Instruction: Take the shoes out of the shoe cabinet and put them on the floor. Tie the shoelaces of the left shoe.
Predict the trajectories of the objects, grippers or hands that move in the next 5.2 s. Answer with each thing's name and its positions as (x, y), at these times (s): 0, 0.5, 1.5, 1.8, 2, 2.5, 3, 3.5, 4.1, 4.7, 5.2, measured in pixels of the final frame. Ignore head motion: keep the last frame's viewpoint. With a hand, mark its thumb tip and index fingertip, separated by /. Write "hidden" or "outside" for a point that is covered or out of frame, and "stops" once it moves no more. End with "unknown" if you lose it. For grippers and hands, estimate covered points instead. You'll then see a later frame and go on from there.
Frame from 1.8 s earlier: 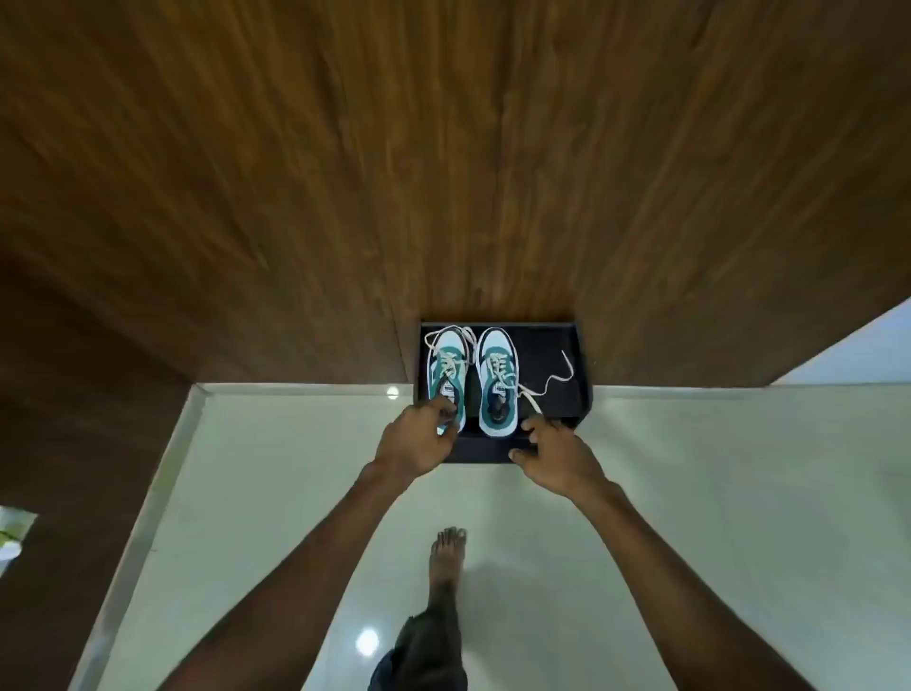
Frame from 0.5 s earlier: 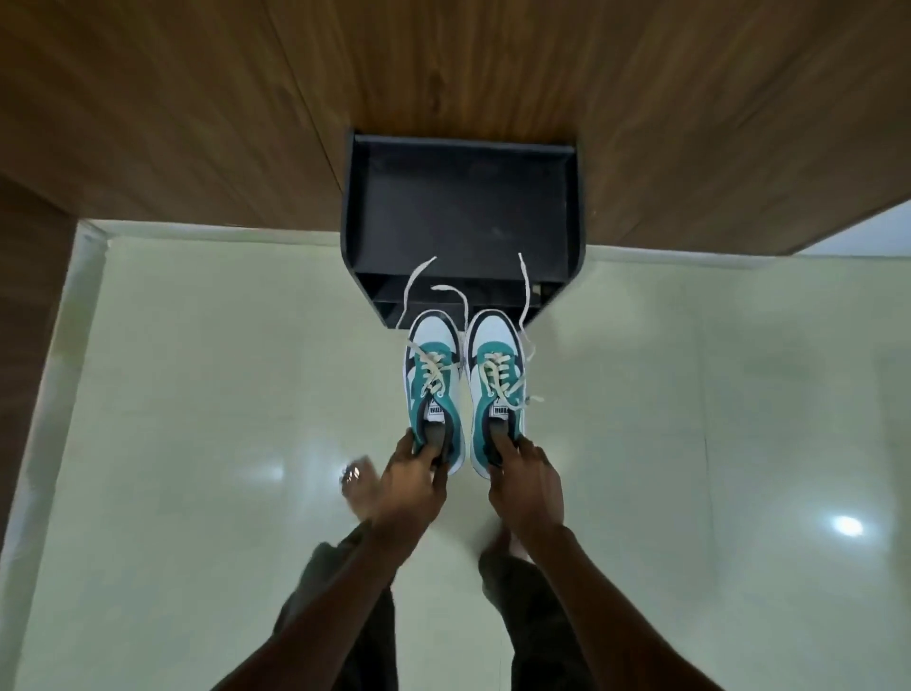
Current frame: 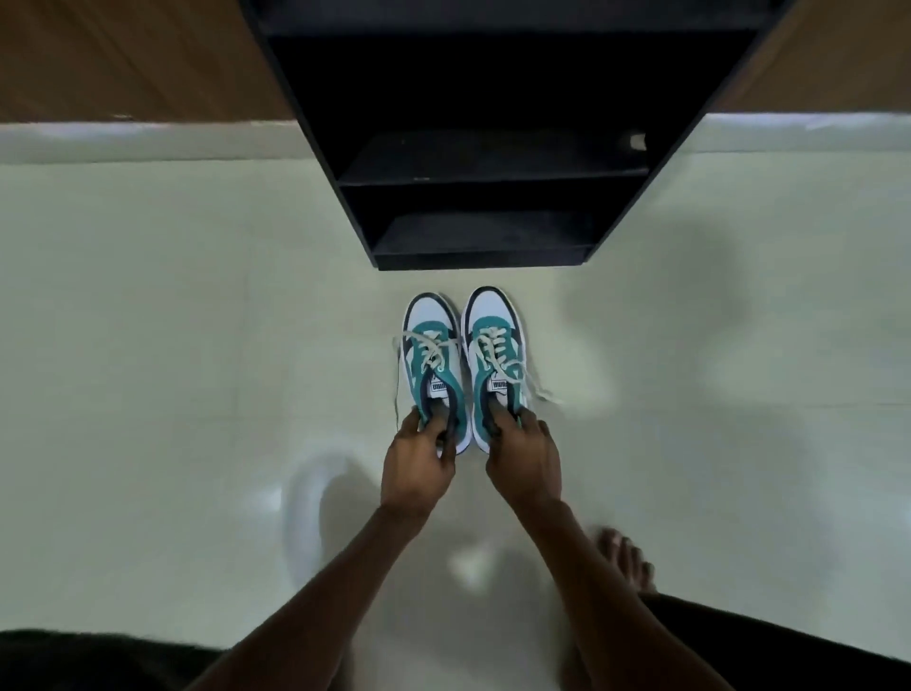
teal and white laced sneaker: (434, 370) (442, 349) (455, 386) (456, 390) (443, 399) (440, 415) (440, 411) (436, 403) stops
teal and white laced sneaker: (495, 365) (492, 355) (496, 429) stops
left hand: (450, 442)/(446, 411) (438, 357)/(425, 349) (440, 339)/(449, 349) (429, 333)/(445, 337) (416, 338)/(430, 346) (452, 343)/(469, 366) (454, 328)/(472, 320) (439, 350)/(440, 324) (445, 357)/(438, 350) (424, 348)/(429, 356) (413, 331)/(424, 331)
right hand: (500, 446)/(492, 397) (482, 382)/(504, 376) (474, 333)/(470, 337) (481, 318)/(475, 320) (483, 318)/(476, 318) (478, 319)/(468, 317) (443, 349)/(430, 345) (454, 325)/(441, 334) (449, 332)/(448, 325) (448, 355)/(450, 362) (480, 339)/(493, 350)

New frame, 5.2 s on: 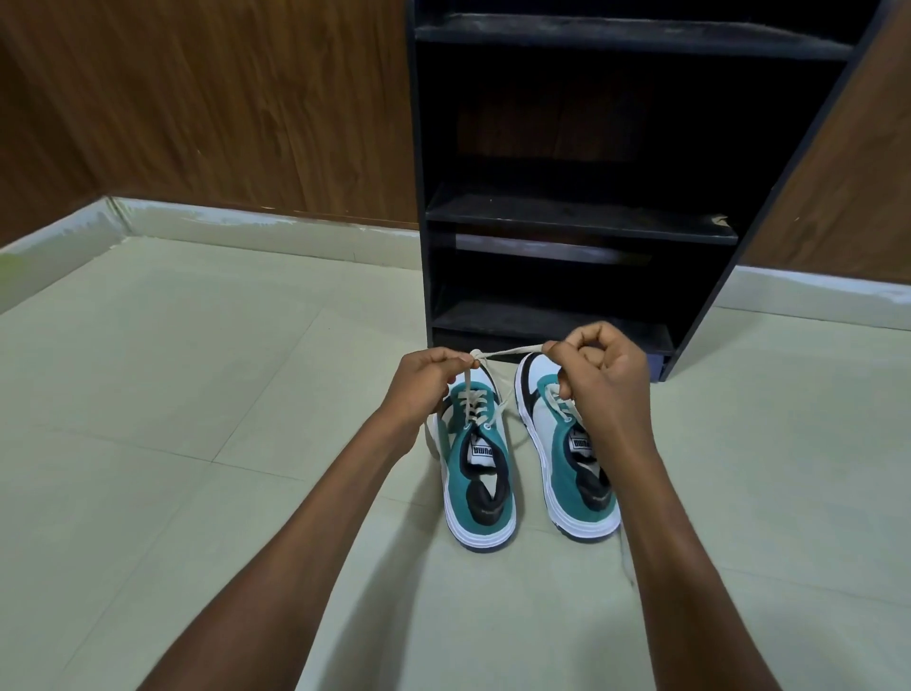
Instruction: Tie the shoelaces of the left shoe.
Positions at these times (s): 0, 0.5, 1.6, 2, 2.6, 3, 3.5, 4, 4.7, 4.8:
teal and white laced sneaker: (477, 450) (477, 452) (475, 452) (476, 452) (476, 445) (473, 439) (471, 439) (468, 439) (461, 462) (462, 462)
left hand: (464, 359)/(477, 366) (463, 388)/(459, 388) (432, 405)/(423, 432) (423, 357)/(433, 397) (405, 371)/(426, 398) (402, 406)/(431, 436) (400, 410)/(422, 441) (406, 405)/(413, 442) (456, 425)/(445, 432) (456, 423)/(436, 437)
right hand: (550, 344)/(566, 359) (541, 393)/(532, 387) (527, 427)/(532, 429) (514, 364)/(497, 382) (543, 375)/(538, 379) (520, 366)/(512, 367) (525, 362)/(517, 363) (517, 356)/(510, 366) (475, 482)/(489, 458) (482, 476)/(487, 455)

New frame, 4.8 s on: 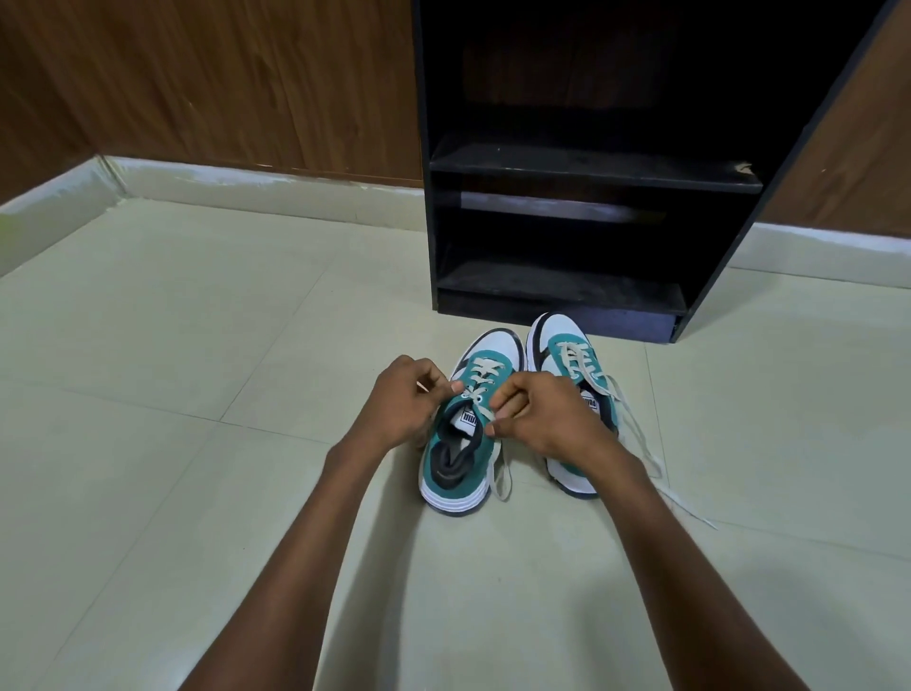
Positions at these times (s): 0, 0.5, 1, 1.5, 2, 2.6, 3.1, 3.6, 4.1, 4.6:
left hand: (462, 381)/(442, 396) (430, 315)/(445, 343) (465, 345)/(467, 330) (475, 346)/(455, 325) (468, 369)/(470, 350) (472, 356)/(475, 374) (479, 365)/(480, 379) (431, 378)/(422, 384) (419, 329)/(447, 363) (432, 346)/(443, 332)
right hand: (489, 434)/(494, 413) (550, 325)/(526, 336) (495, 339)/(487, 329) (478, 358)/(466, 351) (482, 345)/(486, 346) (463, 390)/(501, 368) (478, 390)/(494, 380) (538, 399)/(555, 413) (527, 357)/(505, 365) (522, 358)/(512, 361)

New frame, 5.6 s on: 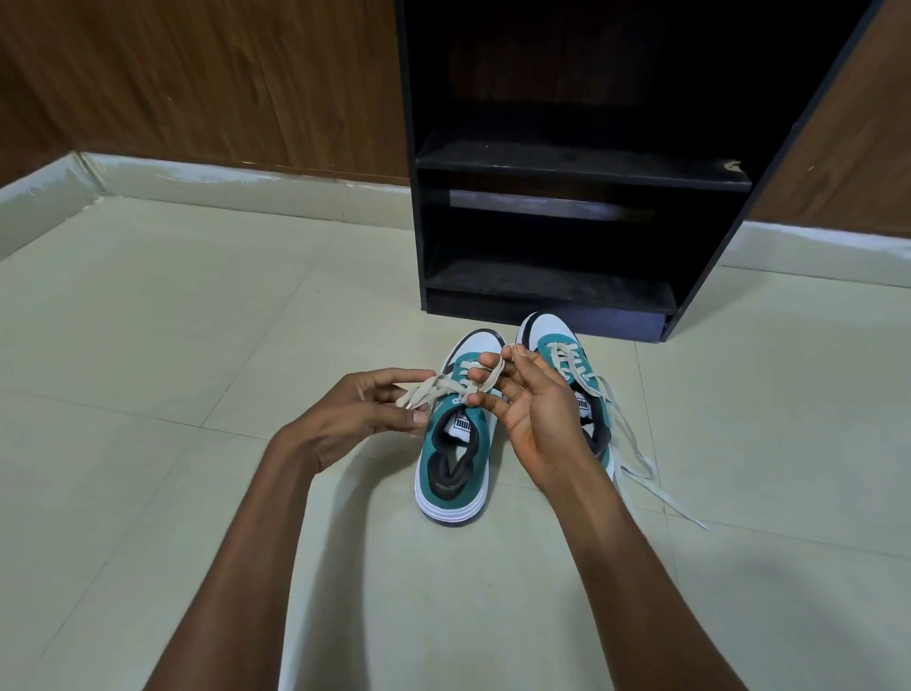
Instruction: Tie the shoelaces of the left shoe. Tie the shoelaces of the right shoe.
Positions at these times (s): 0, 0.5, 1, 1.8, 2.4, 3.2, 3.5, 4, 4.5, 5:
teal and white laced sneaker: (458, 425) (458, 426) (460, 427) (472, 432) (458, 434) (460, 432) (458, 431) (461, 423) (457, 404) (457, 404)
teal and white laced sneaker: (574, 399) (574, 399) (574, 399) (574, 399) (574, 399) (574, 399) (574, 399) (566, 408) (585, 413) (590, 412)
left hand: (424, 424)/(434, 384) (394, 331)/(430, 371) (435, 335)/(457, 329) (446, 332)/(461, 328) (447, 320)/(454, 323) (449, 322)/(452, 342) (417, 348)/(403, 364) (488, 352)/(495, 357) (578, 408)/(573, 345) (573, 340)/(572, 361)
right hand: (511, 348)/(498, 351) (511, 349)/(498, 352) (511, 360)/(500, 364) (518, 396)/(512, 404) (479, 404)/(473, 420) (493, 408)/(489, 425) (458, 440)/(479, 420) (560, 372)/(563, 366) (603, 406)/(609, 418) (621, 403)/(619, 370)

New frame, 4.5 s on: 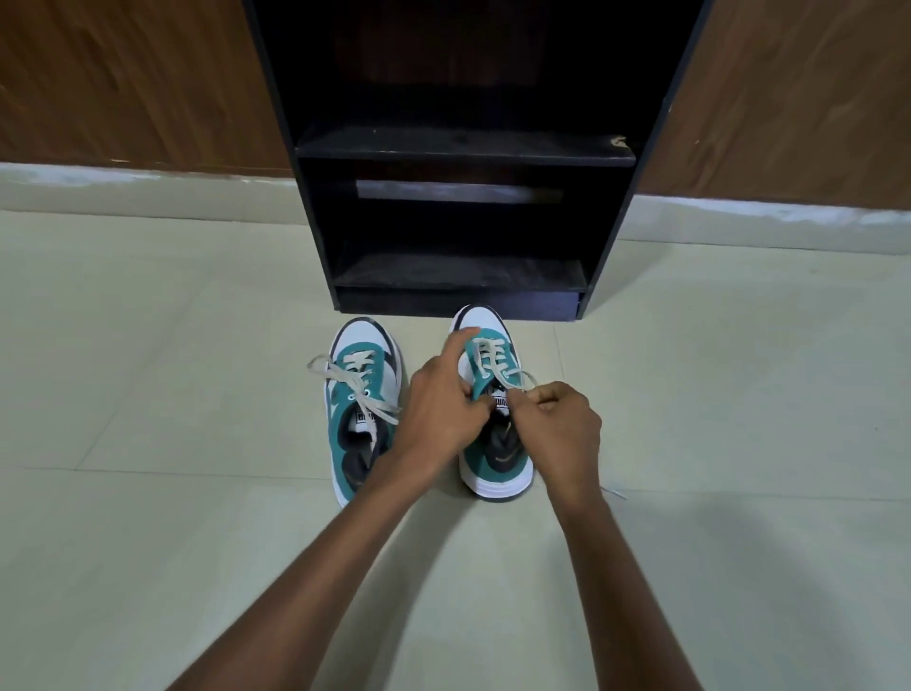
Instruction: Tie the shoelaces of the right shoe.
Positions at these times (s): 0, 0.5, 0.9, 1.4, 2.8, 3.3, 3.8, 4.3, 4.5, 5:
left hand: (490, 397)/(480, 333) (476, 329)/(478, 350) (452, 278)/(463, 279) (475, 358)/(464, 352) (481, 340)/(501, 321) (485, 350)/(500, 315) (497, 355)/(504, 314) (501, 336)/(502, 316) (486, 332)/(489, 310) (516, 376)/(494, 353)
right hand: (513, 392)/(522, 403) (531, 387)/(528, 353) (527, 367)/(519, 369) (505, 353)/(512, 386) (501, 352)/(510, 342) (514, 346)/(515, 322) (493, 341)/(501, 313) (499, 327)/(499, 307) (507, 319)/(505, 305) (524, 293)/(522, 285)

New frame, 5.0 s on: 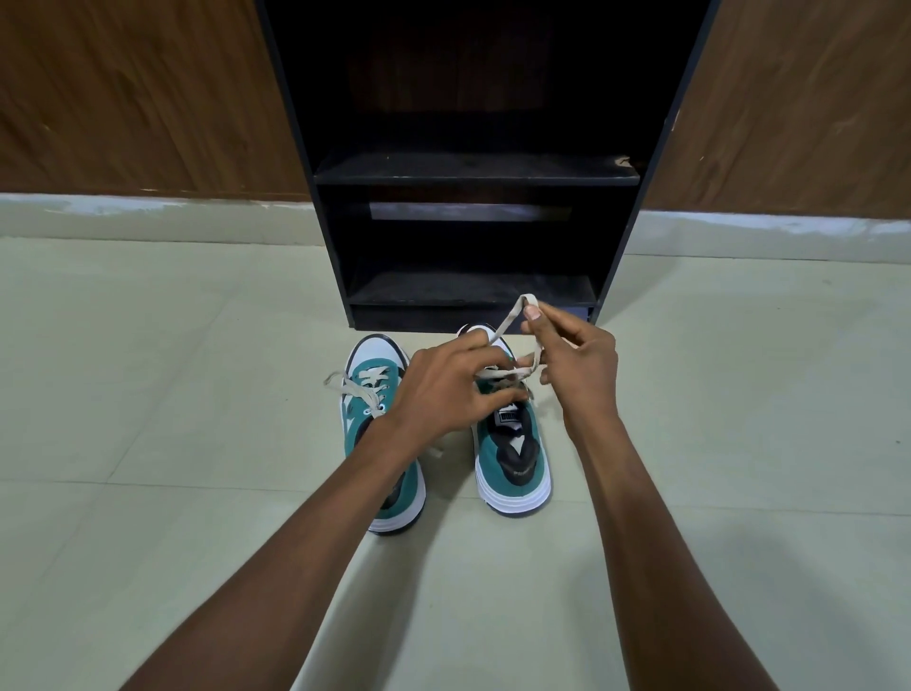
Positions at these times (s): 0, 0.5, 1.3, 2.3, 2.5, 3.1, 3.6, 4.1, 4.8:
left hand: (528, 390)/(505, 368) (517, 369)/(512, 333) (506, 362)/(504, 365) (502, 344)/(503, 360) (507, 350)/(507, 367) (458, 360)/(440, 355) (457, 385)/(460, 396) (456, 327)/(479, 350) (443, 370)/(468, 392)
right hand: (534, 310)/(532, 301) (521, 306)/(520, 301) (510, 322)/(527, 318) (516, 334)/(558, 308) (505, 363)/(512, 347) (533, 396)/(563, 406) (536, 396)/(542, 421) (553, 352)/(545, 359) (552, 357)/(553, 358)

